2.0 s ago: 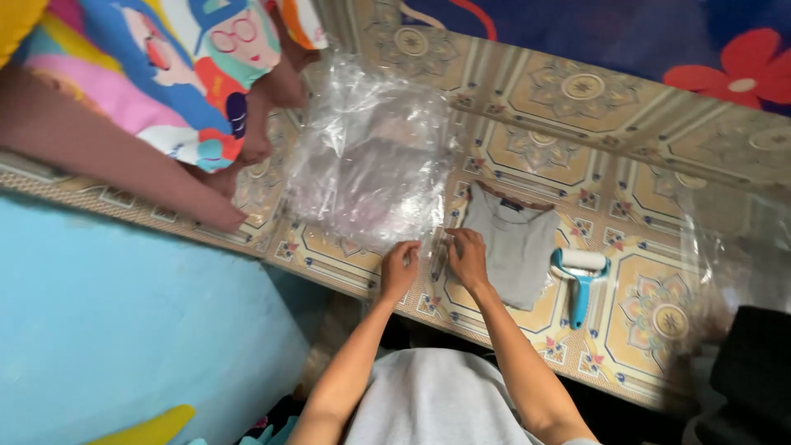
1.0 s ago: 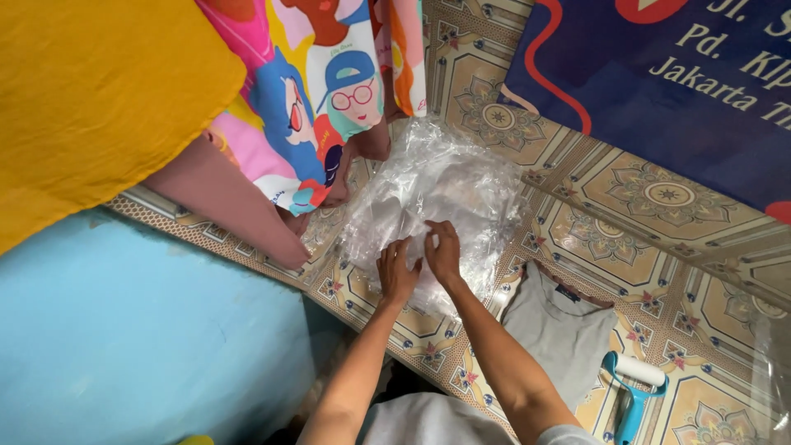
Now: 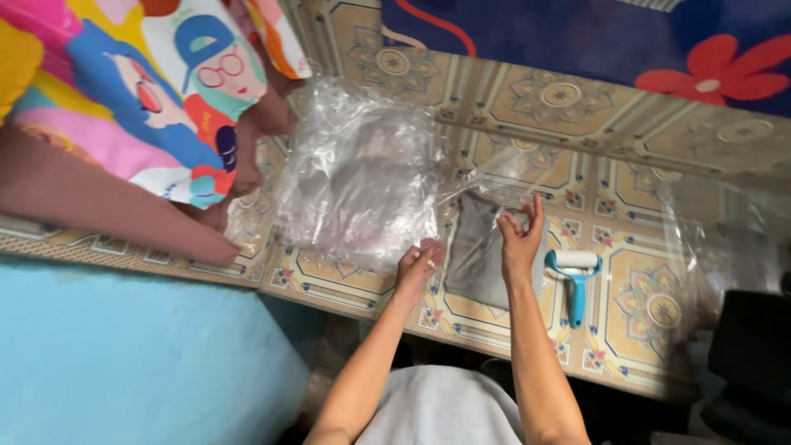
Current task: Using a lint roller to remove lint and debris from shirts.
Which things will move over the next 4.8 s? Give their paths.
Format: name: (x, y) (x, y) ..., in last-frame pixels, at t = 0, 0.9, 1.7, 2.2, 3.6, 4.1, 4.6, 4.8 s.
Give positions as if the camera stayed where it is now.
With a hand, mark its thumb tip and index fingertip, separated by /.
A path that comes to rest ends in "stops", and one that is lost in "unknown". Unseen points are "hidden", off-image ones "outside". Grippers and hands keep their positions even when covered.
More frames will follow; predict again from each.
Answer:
gray shirt with brown trim: (484, 251) (484, 251) (484, 251) (484, 251) (495, 252) (502, 239) (573, 239) (518, 249)
clear plastic bag: (482, 210) (513, 229) (513, 224) (515, 223) (477, 228) (482, 224) (511, 223) (516, 215)
left hand: (431, 247)/(431, 241) (488, 221)/(481, 216) (511, 268)/(515, 249) (501, 218)/(503, 219) (446, 233)/(448, 231) (447, 222)/(451, 219) (489, 229)/(492, 216) (505, 209)/(503, 195)
right hand: (499, 219)/(543, 196) (528, 248)/(546, 235) (530, 238)/(533, 210) (534, 248)/(540, 237) (504, 270)/(514, 241) (501, 266)/(529, 231) (550, 262)/(585, 239) (520, 288)/(532, 247)

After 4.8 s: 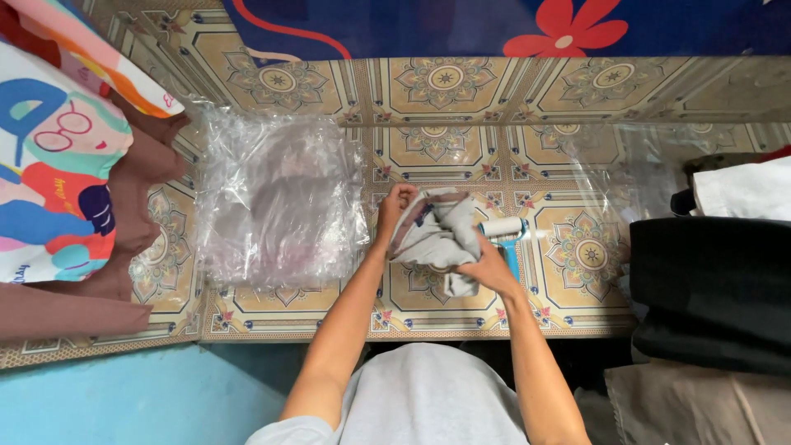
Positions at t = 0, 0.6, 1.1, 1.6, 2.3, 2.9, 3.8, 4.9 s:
gray shirt with brown trim: (440, 237) (442, 236) (427, 235) (433, 222) (451, 221) (431, 220) (438, 220) (425, 216)
left hand: (421, 201)/(416, 188) (421, 219)/(417, 200) (451, 224)/(456, 218) (463, 235)/(475, 227) (421, 229)/(429, 217) (464, 247)/(482, 239) (428, 223)/(408, 199) (438, 254)/(422, 219)
right hand: (446, 275)/(450, 232) (442, 247)/(458, 209) (430, 252)/(437, 227) (434, 243)/(442, 215) (451, 218)/(477, 205) (436, 257)/(442, 238) (437, 230)/(449, 215) (419, 241)/(444, 205)

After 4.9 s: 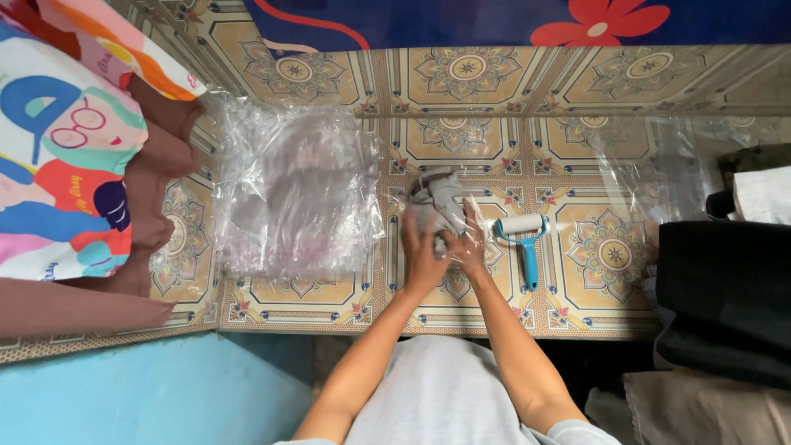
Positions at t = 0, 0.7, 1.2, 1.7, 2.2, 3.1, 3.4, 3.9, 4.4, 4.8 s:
gray shirt with brown trim: (440, 210) (433, 214) (445, 209) (446, 210) (450, 214) (432, 220) (432, 218) (432, 224) (426, 221) (433, 215)
clear plastic bag: (442, 208) (439, 213) (447, 210) (447, 210) (451, 211) (434, 224) (433, 223) (434, 230) (429, 227) (435, 224)
left hand: (452, 248)/(437, 213) (437, 246)/(406, 221) (418, 251)/(416, 226) (434, 238)/(439, 221) (423, 223)/(427, 217) (406, 207)/(392, 201) (461, 248)/(445, 220) (468, 274)/(471, 238) (452, 229)/(445, 206) (464, 230)/(460, 200)
right hand: (433, 235)/(460, 199) (454, 224)/(468, 202) (463, 232)/(476, 212) (434, 233)/(446, 211) (425, 239)/(444, 215) (450, 251)/(455, 230) (441, 270)/(443, 255) (471, 241)/(468, 234) (469, 266)/(463, 246) (462, 271)/(455, 254)

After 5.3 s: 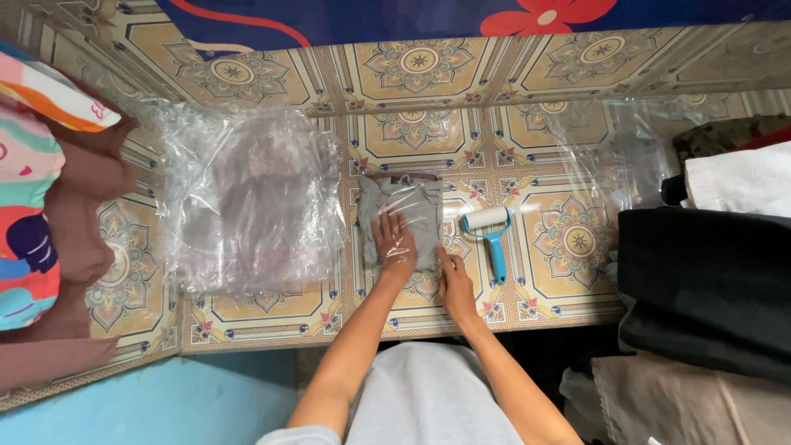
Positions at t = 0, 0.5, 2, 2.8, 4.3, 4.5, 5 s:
gray shirt with brown trim: (400, 221) (397, 225) (422, 261) (500, 323) hidden hidden hidden
clear plastic bag: (403, 230) (399, 237) (423, 270) (494, 330) hidden hidden hidden
left hand: (412, 237)/(401, 214) (421, 277)/(414, 245) (406, 263)/(390, 247) (467, 307)/(464, 285) (588, 444)/outside outside outside
right hand: (447, 278)/(440, 248) (419, 257)/(426, 233) (439, 265)/(453, 255) (511, 343)/(517, 339) outside outside outside

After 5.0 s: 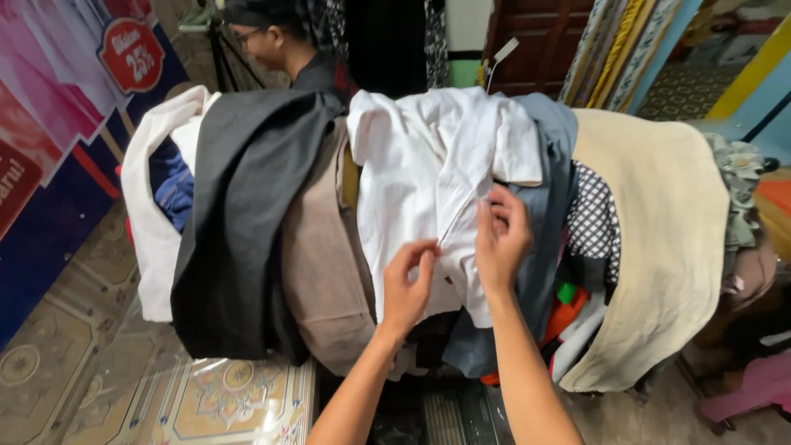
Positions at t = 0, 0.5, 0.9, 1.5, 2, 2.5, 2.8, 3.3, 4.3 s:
white collared shirt: (439, 192) (440, 190) (446, 200) (428, 264) (325, 340) outside outside outside outside
left hand: (430, 250)/(438, 241) (430, 173)/(428, 162) (458, 233)/(457, 213) (411, 266)/(418, 250) (248, 386)/(264, 382) outside outside outside outside
right hand: (485, 203)/(497, 190) (479, 176)/(476, 180) (513, 242)/(488, 217) (462, 291)/(448, 274) (342, 343)/(332, 329) outside outside outside outside

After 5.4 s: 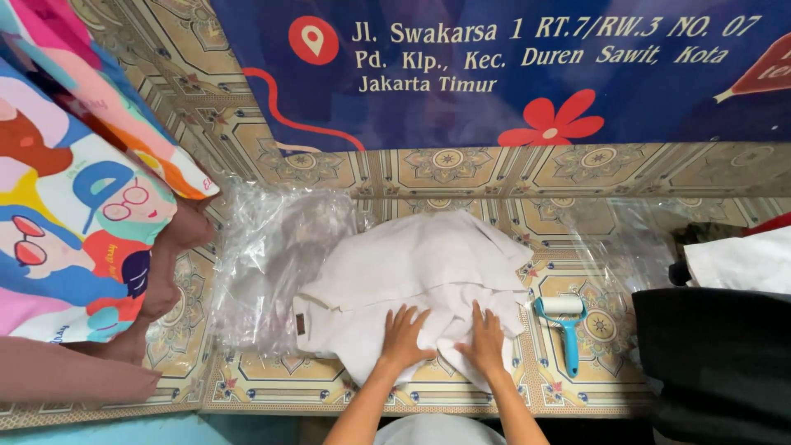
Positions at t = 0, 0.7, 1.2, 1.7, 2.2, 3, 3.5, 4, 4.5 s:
white collared shirt: (418, 287) (402, 280) (410, 281) (406, 277) (436, 253) (417, 288) (416, 300) stops
blue lint roller: (565, 324) (565, 324) (565, 324) (565, 324) (565, 324) (565, 324) (565, 324) (571, 316) (499, 306)
left hand: (436, 354)/(428, 310) (450, 336)/(431, 287) (410, 299)/(415, 289) (400, 311)/(408, 295) (379, 237)/(385, 216) (393, 351)/(394, 331) (420, 355)/(414, 316) (462, 361)/(463, 326) (467, 371)/(467, 334)
right hand: (453, 345)/(476, 300) (518, 260)/(514, 262) (427, 345)/(439, 306) (507, 289)/(490, 268) (526, 233)/(512, 220) (503, 334)/(490, 313) (474, 350)/(478, 326) (563, 330)/(583, 321) (493, 319)/(496, 317)

